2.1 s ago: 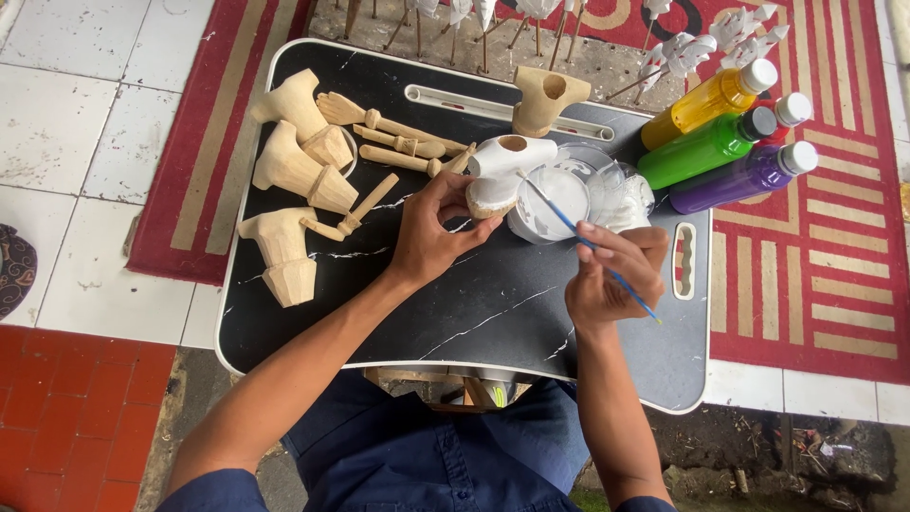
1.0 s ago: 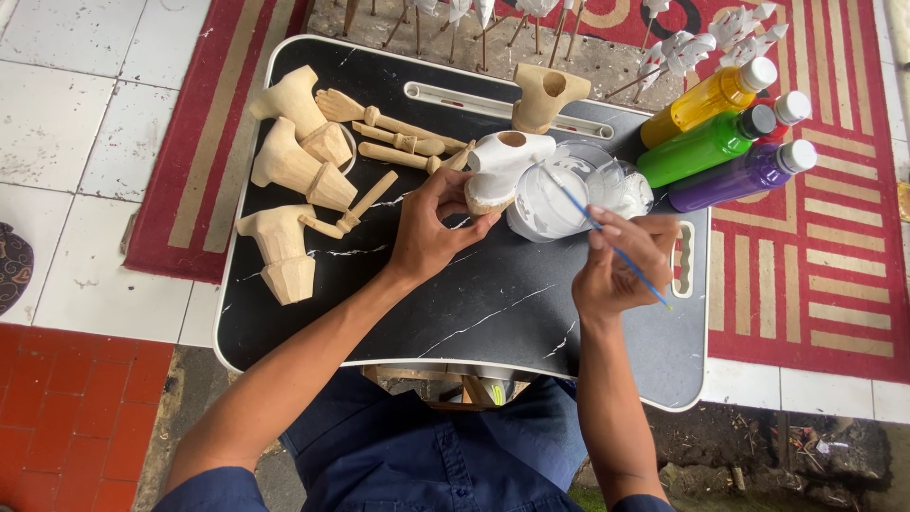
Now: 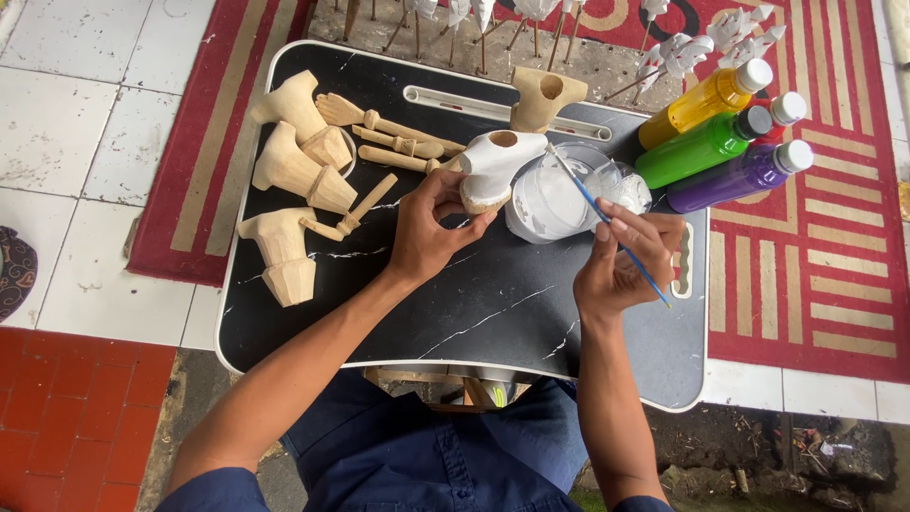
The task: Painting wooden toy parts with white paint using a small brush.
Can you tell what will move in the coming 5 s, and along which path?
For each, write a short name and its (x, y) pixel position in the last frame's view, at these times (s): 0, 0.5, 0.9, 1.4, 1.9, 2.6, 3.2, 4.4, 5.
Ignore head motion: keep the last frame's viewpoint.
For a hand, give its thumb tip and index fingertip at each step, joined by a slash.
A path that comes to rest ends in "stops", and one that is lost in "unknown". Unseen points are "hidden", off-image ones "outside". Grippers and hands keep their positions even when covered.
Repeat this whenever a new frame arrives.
thin blue paintbrush: (607, 223) (592, 230) (578, 235) (549, 244) (545, 250) (577, 236) (584, 242) (585, 238) (581, 253)
right hand: (600, 222)/(606, 221) (581, 221)/(587, 223) (565, 232)/(574, 231) (537, 243)/(547, 244) (529, 242)/(538, 248) (567, 229)/(571, 233) (570, 234)/(575, 239) (575, 232)/(578, 233) (564, 243)/(567, 244)

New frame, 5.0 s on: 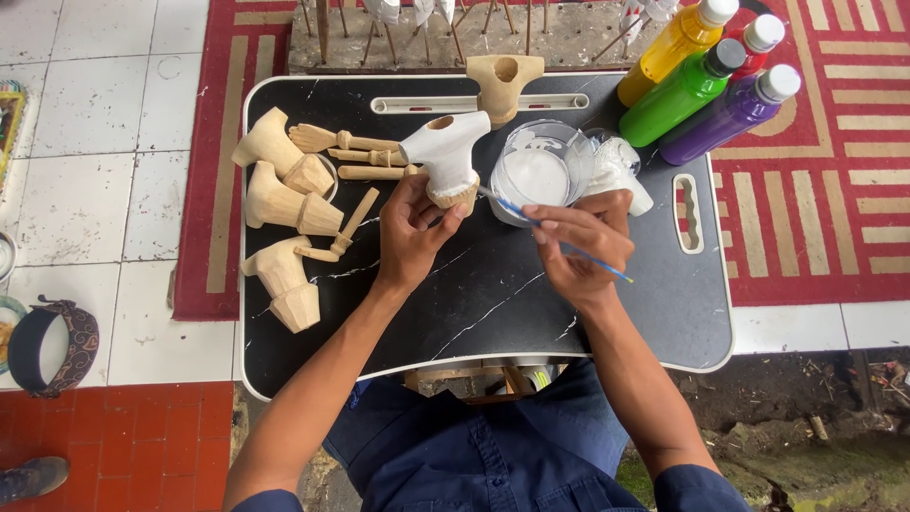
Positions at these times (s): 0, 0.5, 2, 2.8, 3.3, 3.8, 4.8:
thin blue paintbrush: (553, 233) (542, 237) (535, 239) (532, 237) (539, 237) (542, 232) (541, 230)
right hand: (534, 226)/(538, 226) (521, 230)/(528, 230) (520, 233)/(532, 246) (521, 233)/(530, 241) (526, 232)/(538, 236) stops

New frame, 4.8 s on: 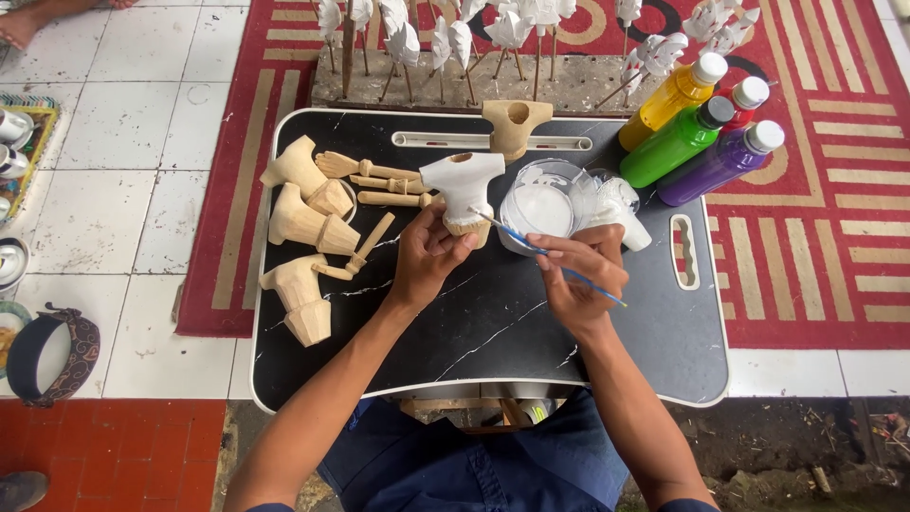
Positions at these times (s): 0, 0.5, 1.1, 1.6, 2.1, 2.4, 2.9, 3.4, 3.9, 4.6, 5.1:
left hand: (477, 238)/(465, 214) (478, 237)/(463, 212) (479, 239)/(464, 214) (482, 239)/(466, 214) (477, 235)/(461, 210) (474, 234)/(460, 211) (473, 238)/(467, 215) (482, 237)/(461, 213) (477, 232)/(453, 209) (480, 238)/(449, 212) (483, 239)/(441, 213)

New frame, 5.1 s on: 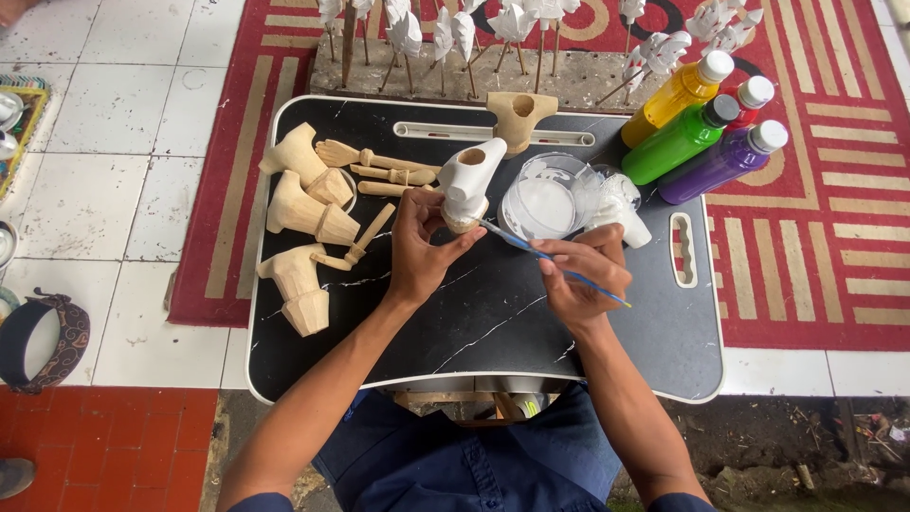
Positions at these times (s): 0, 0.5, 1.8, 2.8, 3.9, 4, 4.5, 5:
thin blue paintbrush: (552, 260) (566, 253) (556, 255) (553, 248) (547, 245) (560, 242) stops
left hand: (486, 232)/(444, 205) (481, 234)/(446, 209) (485, 242)/(472, 218) (482, 229)/(466, 205) (481, 228)/(463, 203) (482, 226)/(464, 202) (480, 224)/(461, 200) (487, 230)/(469, 204)
right hand: (541, 255)/(555, 261) (556, 247)/(567, 254) (540, 249)/(557, 252) (544, 244)/(554, 248) (538, 242)/(549, 247) (548, 233)/(557, 242) (545, 234)/(552, 241) (542, 240)/(550, 246)

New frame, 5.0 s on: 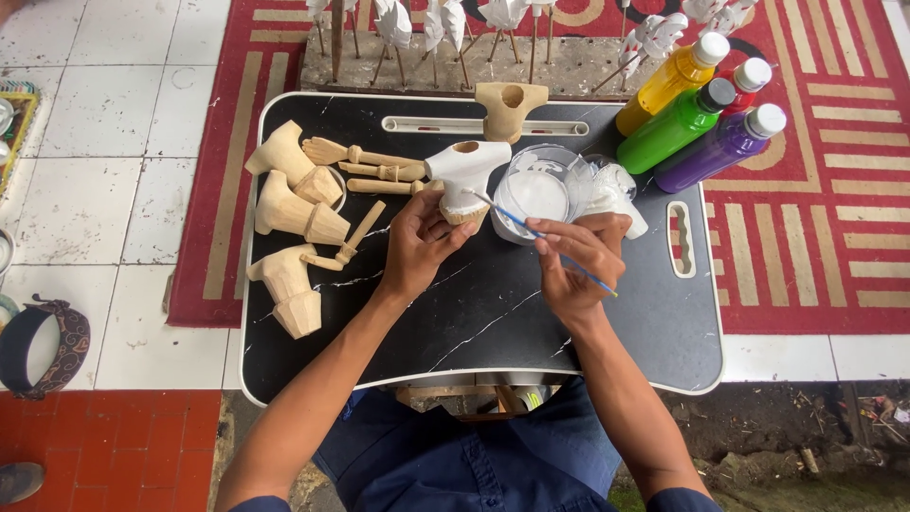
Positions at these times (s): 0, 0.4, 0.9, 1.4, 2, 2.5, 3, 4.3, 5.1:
thin blue paintbrush: (545, 242) (535, 246) (532, 248) (531, 246) (547, 228) (522, 252) (542, 241) (553, 240) (613, 220)
right hand: (532, 236)/(541, 242) (523, 242)/(535, 247) (519, 241)/(533, 246) (518, 241)/(527, 247) (541, 227)/(547, 234) (512, 249)/(521, 250) (527, 238)/(539, 241) (546, 236)/(551, 240) (621, 223)/(619, 221)

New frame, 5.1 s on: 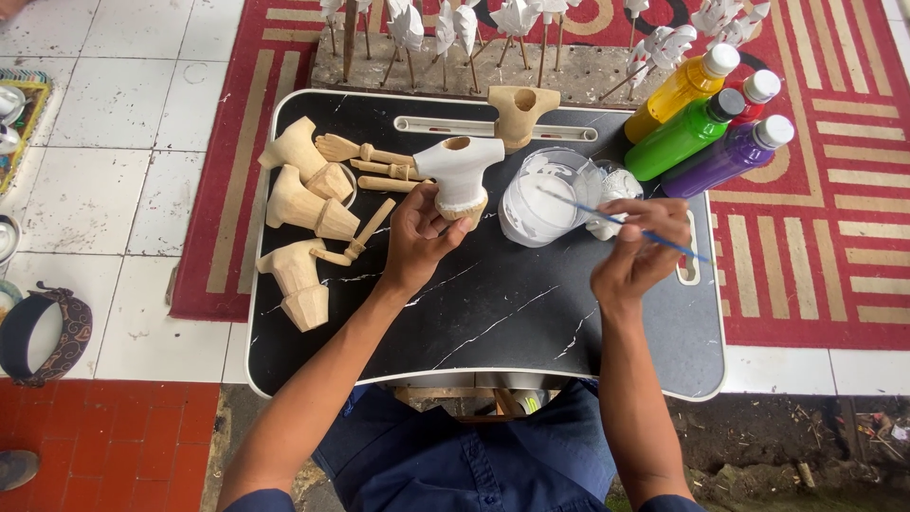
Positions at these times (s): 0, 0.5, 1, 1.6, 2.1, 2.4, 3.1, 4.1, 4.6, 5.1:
thin blue paintbrush: (621, 223) (594, 203) (645, 220) (548, 244) (531, 250) (530, 250) (530, 251) (543, 237) (521, 253) (542, 244)
right hand: (629, 226)/(627, 225) (589, 194)/(593, 203) (649, 216)/(645, 214) (543, 255)/(552, 253) (527, 255)/(531, 254) (525, 256)/(527, 253) (524, 255)/(525, 252) (534, 240)/(540, 240) (518, 253)/(521, 252) (531, 244)/(538, 244)

